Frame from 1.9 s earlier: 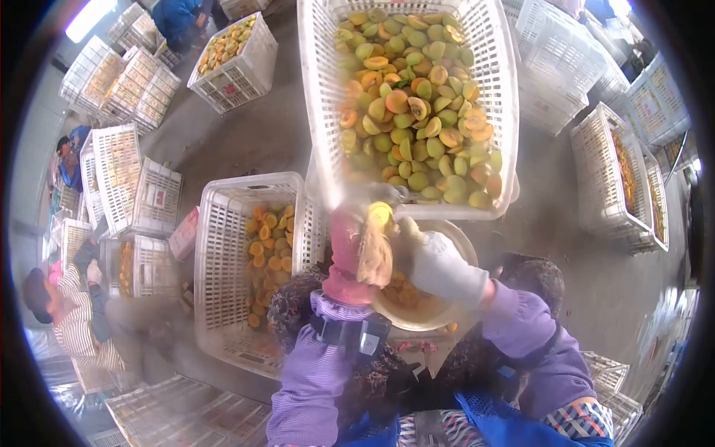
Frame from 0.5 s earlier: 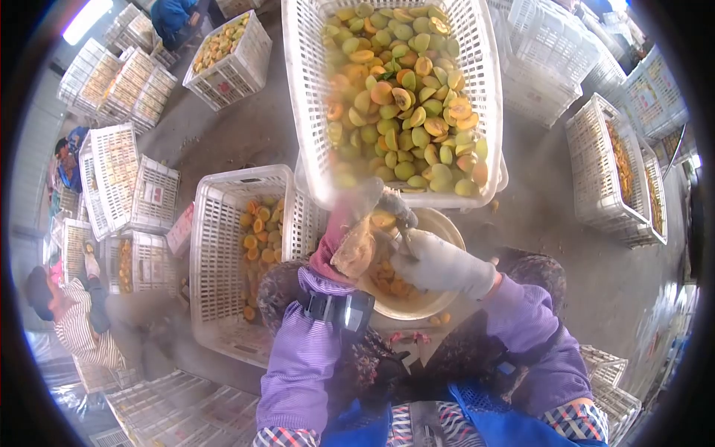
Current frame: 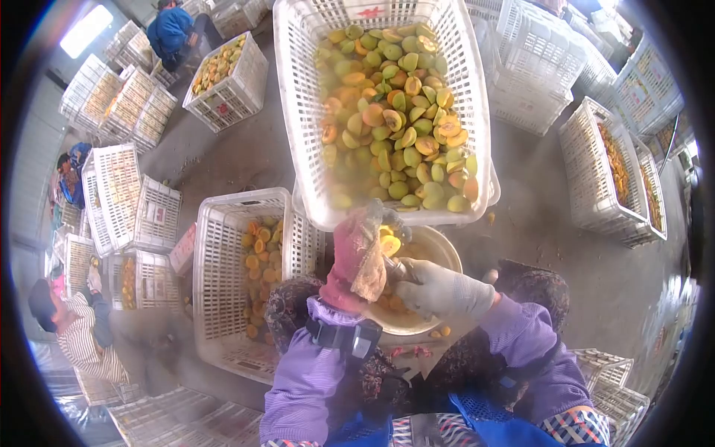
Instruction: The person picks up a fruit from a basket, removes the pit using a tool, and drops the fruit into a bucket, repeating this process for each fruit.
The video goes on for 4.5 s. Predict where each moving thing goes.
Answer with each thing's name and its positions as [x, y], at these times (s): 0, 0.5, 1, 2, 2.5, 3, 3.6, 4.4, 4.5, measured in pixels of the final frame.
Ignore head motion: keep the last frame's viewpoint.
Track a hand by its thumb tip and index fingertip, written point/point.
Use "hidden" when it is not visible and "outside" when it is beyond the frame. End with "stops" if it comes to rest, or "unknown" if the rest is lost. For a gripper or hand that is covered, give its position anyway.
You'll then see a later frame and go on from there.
metal pitting tool: [392, 264] [425, 279] [440, 265] [433, 229] [413, 235] [425, 237] [416, 232] [414, 258] [412, 258]
peach half: hidden hidden hidden [414, 220] [403, 224] [413, 218] [405, 224] [403, 238] [403, 240]
left hand: [376, 206]/[394, 218] [257, 233]/[251, 224] [367, 193]/[357, 189] [422, 246]/[421, 225] [399, 226]/[395, 210] [410, 207]/[415, 190] [402, 218]/[414, 208] [394, 198]/[417, 219] [395, 198]/[417, 221]
right hand: [398, 290]/[389, 280] [437, 293]/[437, 273] [452, 278]/[455, 264] [440, 255]/[442, 230] [427, 268]/[421, 232] [424, 262]/[422, 242] [425, 264]/[423, 234] [415, 278]/[424, 289] [413, 280]/[420, 287]

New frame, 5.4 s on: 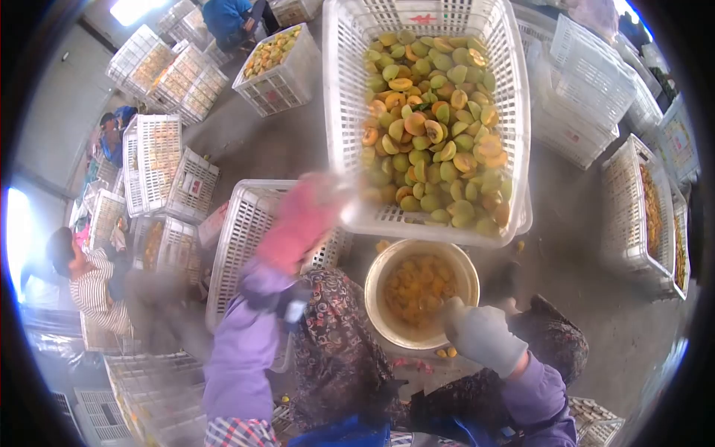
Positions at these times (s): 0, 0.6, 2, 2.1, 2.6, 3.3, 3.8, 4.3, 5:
metal pitting tool: [440, 305] [467, 253] [418, 241] [417, 243] [414, 277] [436, 302] [440, 301] [448, 288] [434, 247]
peach half: hidden [425, 177] [402, 229] [401, 231] [404, 257] hidden hidden hidden hidden
peach half: hidden hidden hidden hidden hidden hidden hidden [395, 213] [417, 239]
left hand: [351, 198]/[339, 179] [417, 180]/[414, 164] [384, 219]/[408, 210] [377, 217]/[403, 209] [397, 221]/[422, 245] [313, 232]/[301, 218] [390, 208]/[381, 198] [384, 209]/[391, 198] [412, 269]/[414, 243]
right hand: [450, 322]/[458, 317] [464, 270]/[471, 254] [426, 276]/[431, 238] [425, 278]/[428, 239] [411, 305]/[414, 313] [452, 319]/[455, 306] [460, 314]/[465, 307] [460, 308]/[465, 296] [444, 280]/[447, 251]

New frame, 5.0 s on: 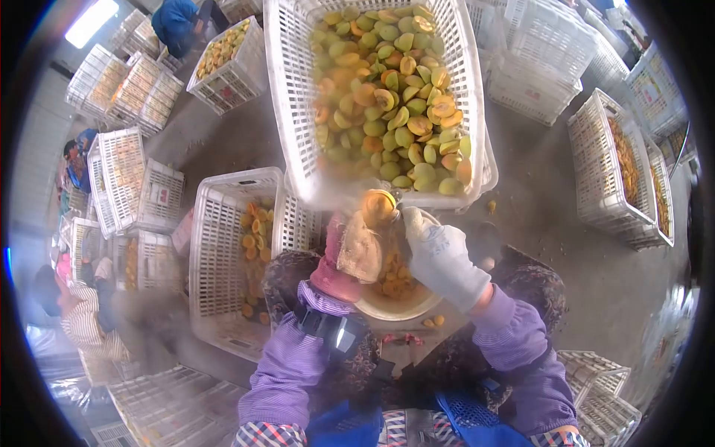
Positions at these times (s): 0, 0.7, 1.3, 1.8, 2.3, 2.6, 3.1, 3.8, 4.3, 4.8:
metal pitting tool: [395, 211] [383, 217] [381, 224] [391, 233] [393, 229] [397, 237] [393, 253] [410, 263] [446, 243] [448, 239]
peach half: [377, 206] [367, 207] [366, 215] [375, 217] [381, 213] [383, 219] [387, 225] hidden hidden hidden
left hand: [376, 237]/[374, 210] [375, 225]/[373, 204] [369, 232]/[367, 209] [357, 233]/[359, 210] [366, 191]/[378, 202] [369, 192]/[380, 198] [370, 196]/[382, 206] [316, 184]/[314, 178] [399, 172]/[397, 162] [389, 171]/[387, 163]
right hand: [410, 243]/[409, 213] [387, 252]/[391, 218] [391, 253]/[383, 222] [395, 259]/[395, 235] [396, 254]/[393, 234] [397, 259]/[394, 242] [392, 275]/[392, 280] [423, 276]/[424, 261] [464, 260]/[465, 241] [465, 257]/[468, 241]

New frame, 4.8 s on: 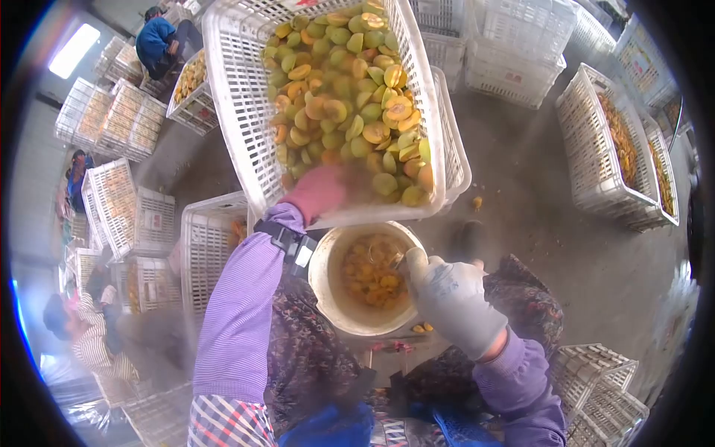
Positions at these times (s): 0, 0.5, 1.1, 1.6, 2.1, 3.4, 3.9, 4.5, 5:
metal pitting tool: [398, 261] [362, 233] [348, 234] [333, 264] [332, 274] [384, 269] [362, 241] [311, 219] [298, 234]
peach half: hidden [340, 224] [314, 230] [306, 249] [312, 257] hidden hidden hidden hidden
peach half: hidden hidden hidden hidden hidden hidden [288, 183] [288, 215] [295, 226]
left hand: [346, 187]/[345, 177] [337, 233]/[342, 212] [310, 228]/[315, 213] [280, 207]/[309, 230] [292, 210]/[323, 240] [335, 187]/[321, 171] [298, 194]/[299, 165] [297, 249]/[291, 222] [299, 248]/[296, 222]
right hand: [419, 280]/[422, 263] [369, 264]/[377, 247] [363, 270]/[354, 244] [330, 286]/[341, 279] [329, 305]/[338, 306] [402, 284]/[408, 275] [372, 267]/[380, 250] [319, 250]/[326, 234] [300, 263]/[306, 238]

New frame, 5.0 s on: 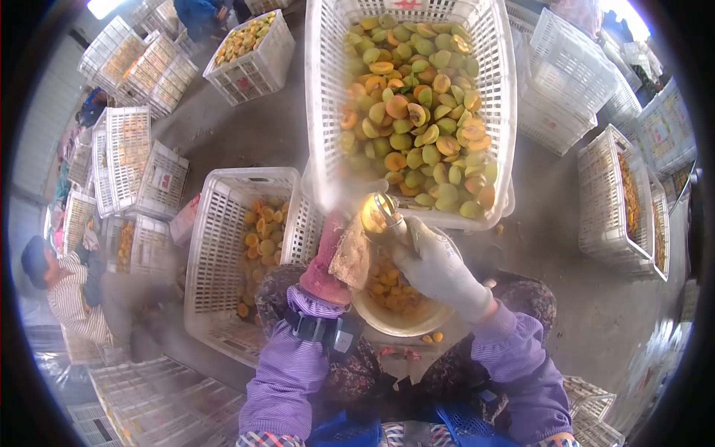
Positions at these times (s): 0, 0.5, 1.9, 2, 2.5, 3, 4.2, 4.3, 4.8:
metal pitting tool: [394, 220] [388, 223] [399, 258] [399, 253] [431, 276] [431, 287] [468, 261] [468, 248] [428, 227]
peach half: [377, 212] [367, 218] [387, 236] [387, 224] [279, 227] hidden hidden hidden hidden
peach half: hidden hidden hidden hidden hidden hidden [427, 133] [415, 157] [407, 202]
left hand: [377, 236]/[378, 209] [356, 245]/[356, 215] [372, 205]/[394, 213] [380, 197]/[396, 192] [248, 202]/[264, 195] [402, 288]/[414, 255] [432, 135]/[432, 120] [405, 149]/[408, 143] [404, 236]/[402, 207]
right hand: [393, 250]/[401, 226] [399, 252]/[403, 232] [398, 284]/[405, 273] [392, 276]/[399, 260] [448, 300]/[451, 285] [444, 309]/[449, 297] [477, 275]/[486, 268] [472, 267]/[483, 259] [436, 255]/[443, 241]

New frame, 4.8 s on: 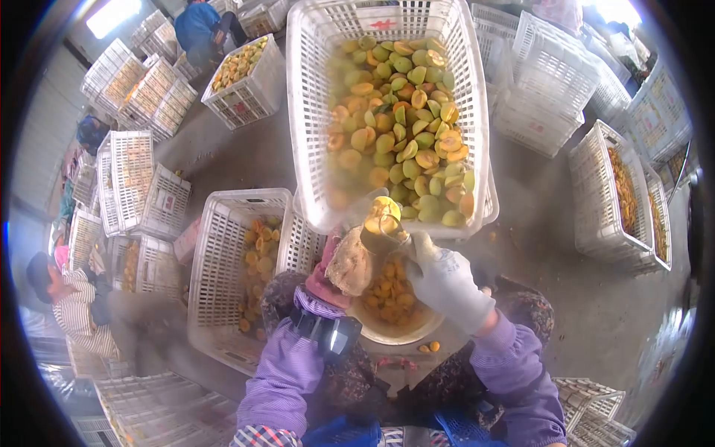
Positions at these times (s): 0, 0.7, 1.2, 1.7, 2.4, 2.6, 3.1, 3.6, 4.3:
metal pitting tool: [400, 236] [402, 204] [383, 218] [380, 238] [387, 249] [383, 258] [388, 262] [387, 277] [415, 287]
peach half: [382, 215] [380, 227] [354, 226] [363, 231] [371, 237] [373, 237] [376, 241] [382, 250] hidden
left hand: [381, 246]/[378, 219] [376, 255]/[378, 219] [369, 246]/[370, 224] [356, 228]/[362, 210] [370, 243]/[372, 232] [363, 215]/[382, 225] [357, 207]/[385, 224] [383, 258]/[384, 242] [256, 252]/[247, 232]
right hand: [410, 262]/[416, 248] [394, 232]/[391, 231] [388, 252]/[395, 233] [391, 270]/[396, 243] [393, 280]/[397, 253] [386, 287]/[383, 262] [391, 291]/[390, 281] [387, 308]/[390, 296] [429, 303]/[435, 295]

